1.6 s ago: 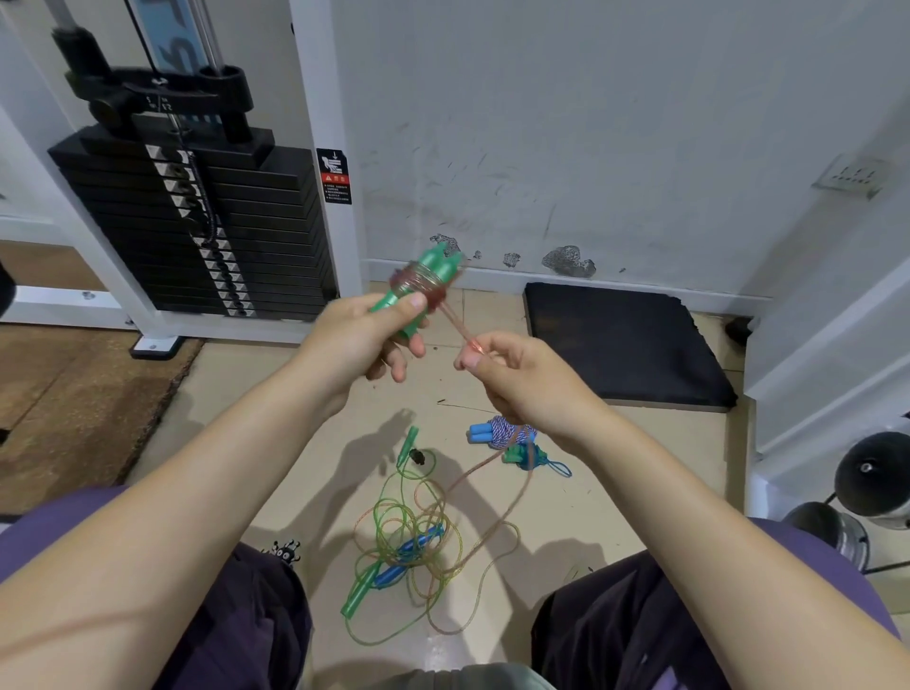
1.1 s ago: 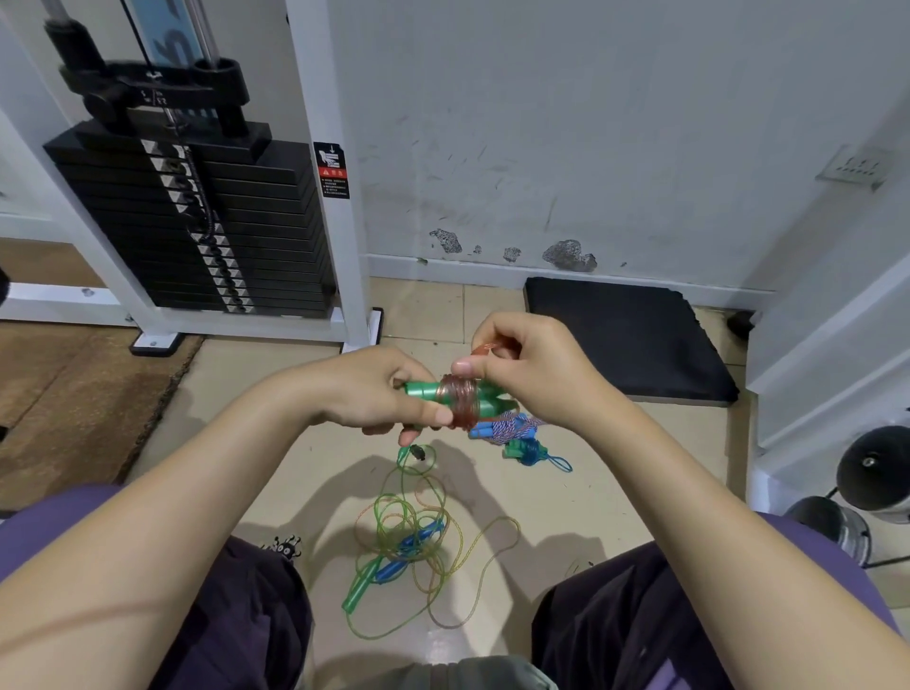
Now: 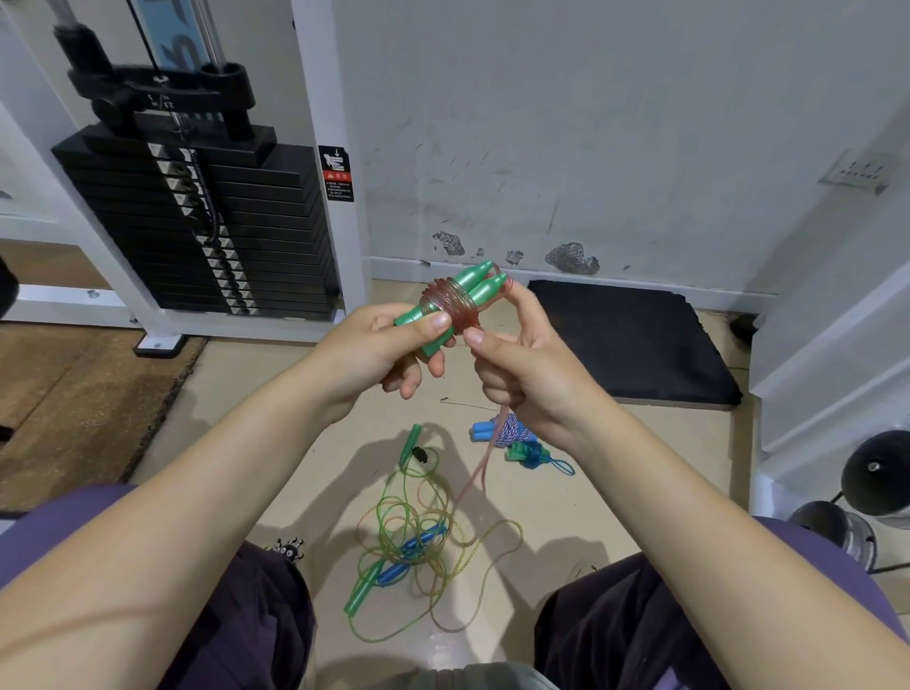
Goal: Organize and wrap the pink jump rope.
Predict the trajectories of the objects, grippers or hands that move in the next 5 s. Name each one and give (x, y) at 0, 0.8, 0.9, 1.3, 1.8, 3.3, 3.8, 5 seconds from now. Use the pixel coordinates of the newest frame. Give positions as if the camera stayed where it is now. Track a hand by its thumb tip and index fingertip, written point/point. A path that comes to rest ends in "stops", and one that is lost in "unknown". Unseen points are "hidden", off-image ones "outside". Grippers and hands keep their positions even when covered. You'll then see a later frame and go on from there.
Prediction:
pink jump rope with green handles: (451, 304) (453, 406) (454, 403) (447, 389) (455, 387) (443, 356) (408, 322) (436, 397)
left hand: (454, 314)/(446, 342) (446, 420)/(426, 429) (448, 417)/(432, 426) (488, 421)/(466, 420) (490, 419)/(470, 425) (479, 385)/(462, 350) (441, 321)/(425, 321) (471, 357)/(459, 388)
right hand: (463, 336)/(473, 283) (451, 383)/(475, 378) (452, 371)/(468, 374) (447, 372)/(476, 368) (460, 356)/(479, 380) (471, 329)/(453, 351) (462, 360)/(455, 386) (484, 340)/(477, 343)

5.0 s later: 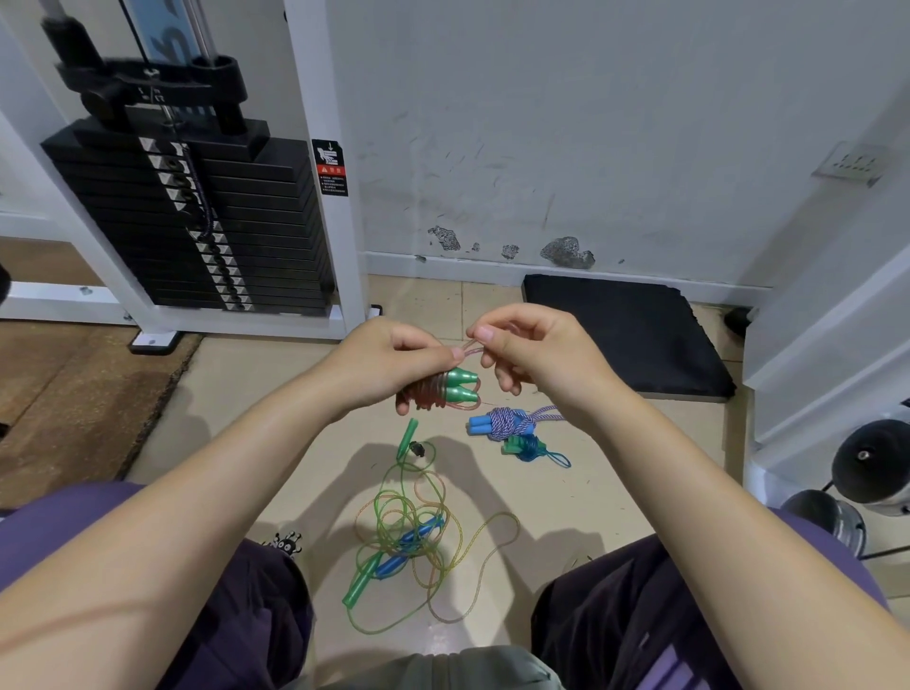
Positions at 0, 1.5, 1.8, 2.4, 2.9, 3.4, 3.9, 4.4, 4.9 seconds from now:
pink jump rope with green handles: (431, 388) (441, 382) (454, 392) (451, 386) (447, 377) (443, 348) stops
left hand: (466, 349)/(454, 379) (461, 345)/(462, 368) (473, 353)/(476, 372) (470, 350)/(472, 374) (472, 344)/(463, 363) (448, 316)/(446, 334) (447, 322)/(439, 340) stops
right hand: (478, 332)/(472, 336) (479, 316)/(477, 307) (484, 303)/(509, 308) (478, 310)/(479, 300) (501, 292)/(492, 282) (468, 330)/(476, 331) (459, 341)/(466, 331) (463, 331)/(471, 332) (463, 333)/(489, 342)

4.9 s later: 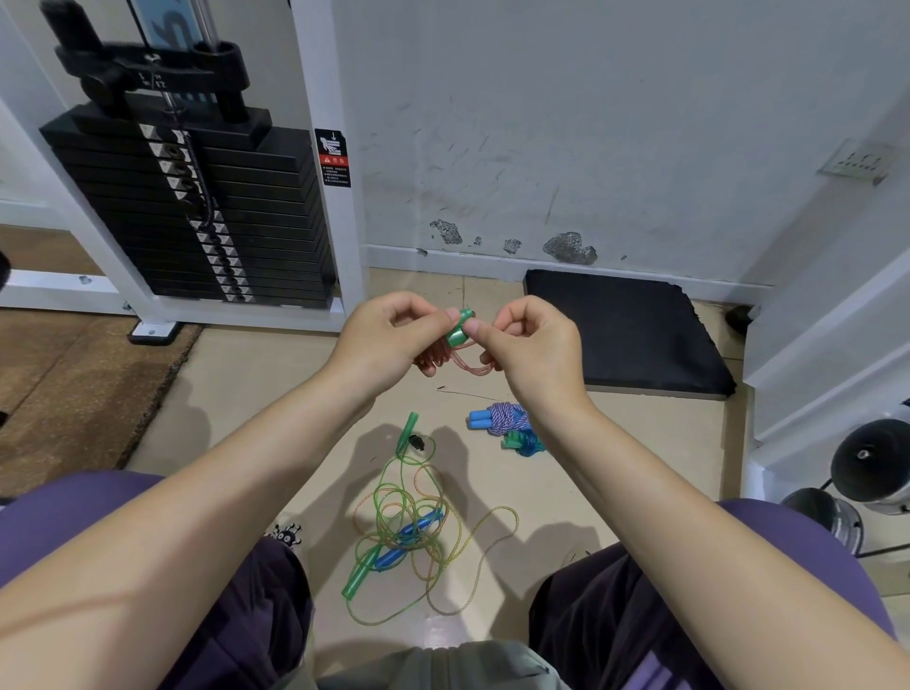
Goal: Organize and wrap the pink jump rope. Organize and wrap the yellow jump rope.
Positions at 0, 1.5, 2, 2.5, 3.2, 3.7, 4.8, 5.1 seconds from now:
pink jump rope with green handles: (442, 346) (438, 384) (436, 396) (440, 408) (461, 361) (502, 437) (496, 457) (496, 457)
left hand: (455, 311)/(443, 330) (473, 353)/(469, 375) (461, 365)/(465, 382) (499, 386)/(479, 400) (468, 359)/(462, 359) (509, 429)/(502, 425) (405, 499)/(387, 490) (410, 493)/(396, 491)
right hand: (468, 326)/(494, 335) (484, 311)/(490, 323) (514, 301)/(520, 323) (484, 309)/(526, 332) (528, 299)/(548, 321) (551, 422)/(568, 433) (423, 491)/(447, 471) (424, 497)/(446, 483)

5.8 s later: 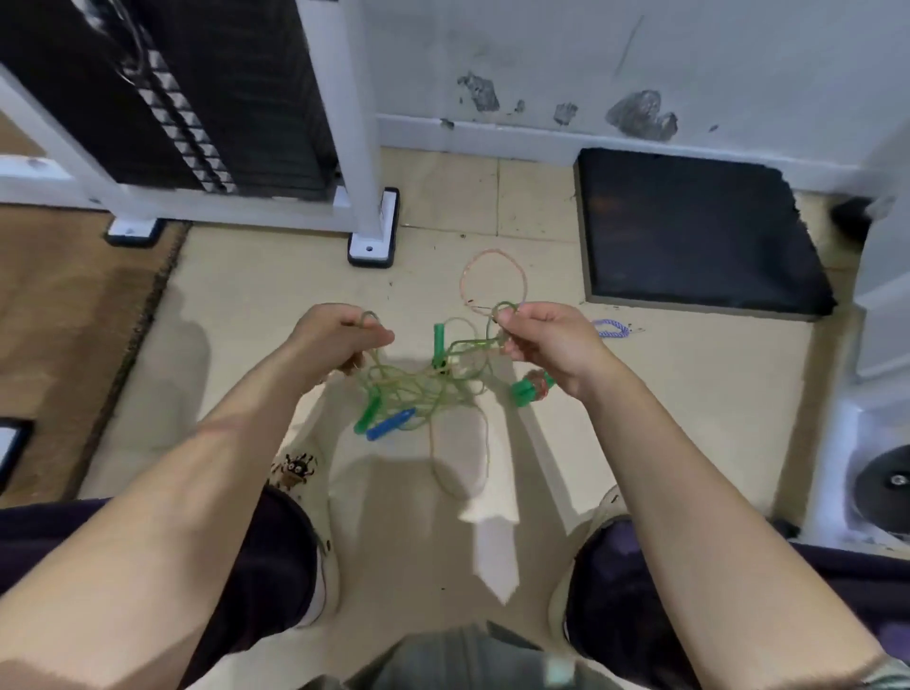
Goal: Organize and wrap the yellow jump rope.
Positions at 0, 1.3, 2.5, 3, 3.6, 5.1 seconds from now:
yellow-orange jump rope with blue handles: (424, 393) (444, 455) (405, 430) (437, 347) (418, 397) (507, 264)
green jump rope with green handles: (421, 381) (434, 485) (422, 505) (422, 522) (411, 560) (390, 561)
left hand: (390, 342)/(378, 344) (520, 315)/(508, 299) (501, 307)/(499, 347) (456, 345)/(437, 385) (478, 346)/(479, 359) (452, 289)/(431, 329)
right hand: (496, 320)/(508, 331) (507, 260)/(513, 232) (509, 305)/(497, 250) (577, 251)/(573, 284) (472, 358)/(494, 325) (559, 268)/(556, 320)

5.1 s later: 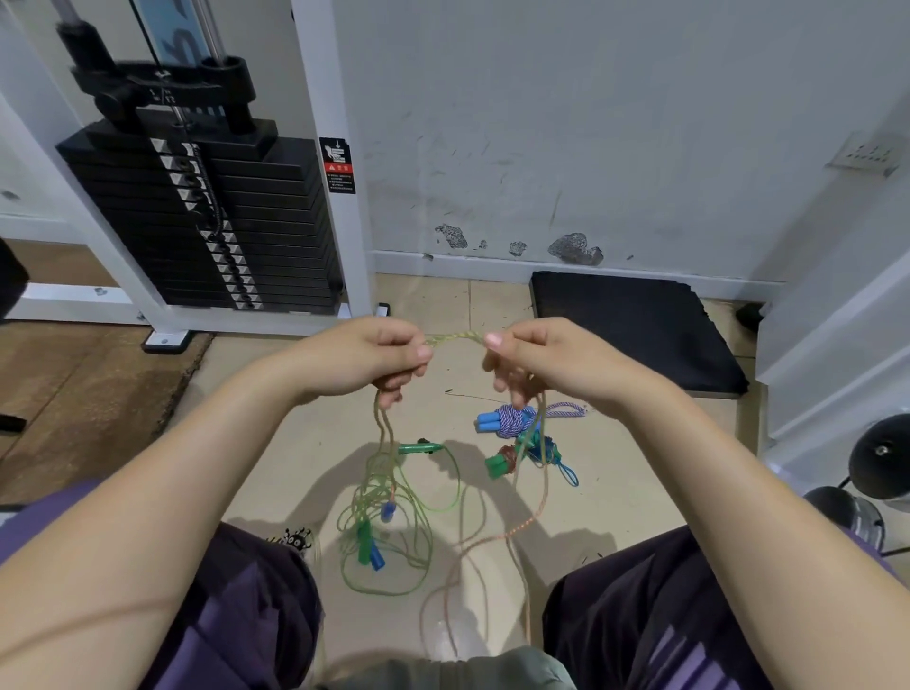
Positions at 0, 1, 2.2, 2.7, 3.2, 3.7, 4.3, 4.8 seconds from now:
yellow-orange jump rope with blue handles: (455, 337) (442, 326) (438, 359) (402, 398) (392, 386) (390, 385) (388, 404) (385, 397)
left hand: (427, 355)/(415, 377) (418, 368)/(408, 391) (436, 377)/(437, 384) (459, 378)/(460, 395) (424, 369)/(427, 391) (434, 360)/(434, 384) (447, 358)/(461, 370) (452, 360)/(447, 364)
right hand: (483, 339)/(488, 371) (487, 327)/(497, 369) (531, 291)/(530, 314) (463, 361)/(472, 364) (504, 345)/(508, 357) (485, 348)/(493, 354) (466, 354)/(472, 355) (479, 345)/(483, 355)

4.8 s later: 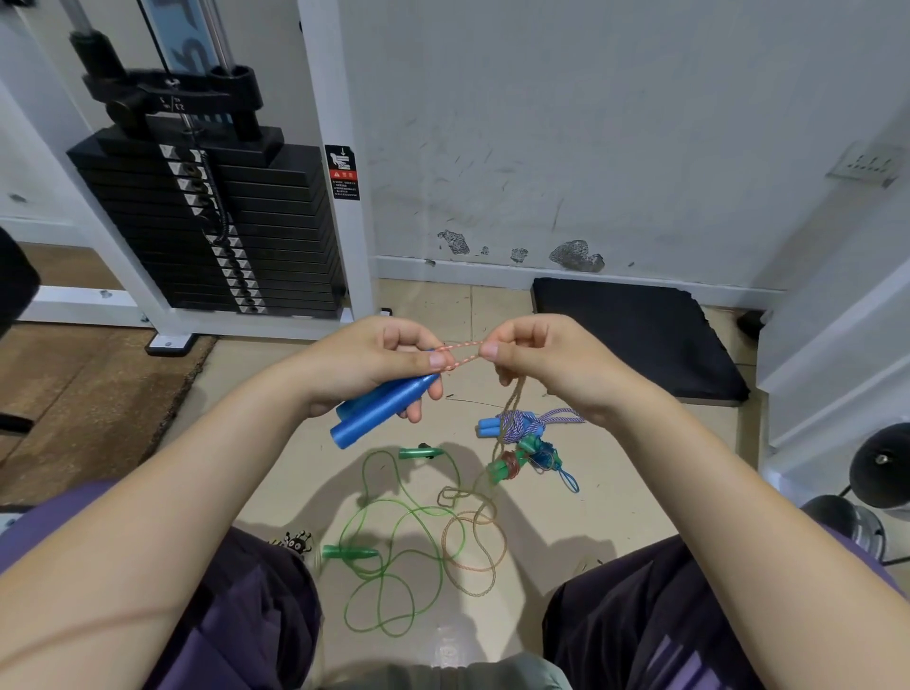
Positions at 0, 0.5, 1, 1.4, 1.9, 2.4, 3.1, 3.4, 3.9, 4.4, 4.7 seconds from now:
yellow-orange jump rope with blue handles: (388, 401) (409, 401) (439, 388) (440, 374) (424, 308) (426, 326) (468, 409) (461, 411) (466, 393) (464, 369) (463, 383)
left hand: (455, 365)/(450, 369) (454, 399)/(464, 381) (436, 418)/(442, 412) (454, 388)/(441, 408) (433, 309)/(422, 339) (432, 327)/(413, 354) (480, 408)/(456, 429) (458, 413)/(436, 429) (464, 388)/(458, 405) (447, 378)/(432, 402) (449, 394)/(435, 413)
right hand: (482, 351)/(485, 360) (466, 361)/(465, 346) (482, 365)/(480, 363) (497, 349)/(490, 353) (505, 327)/(507, 326) (477, 374)/(476, 376) (455, 377)/(459, 363) (463, 377)/(504, 383) (449, 360)/(475, 370) (493, 310)/(497, 332) (490, 338)/(489, 324)

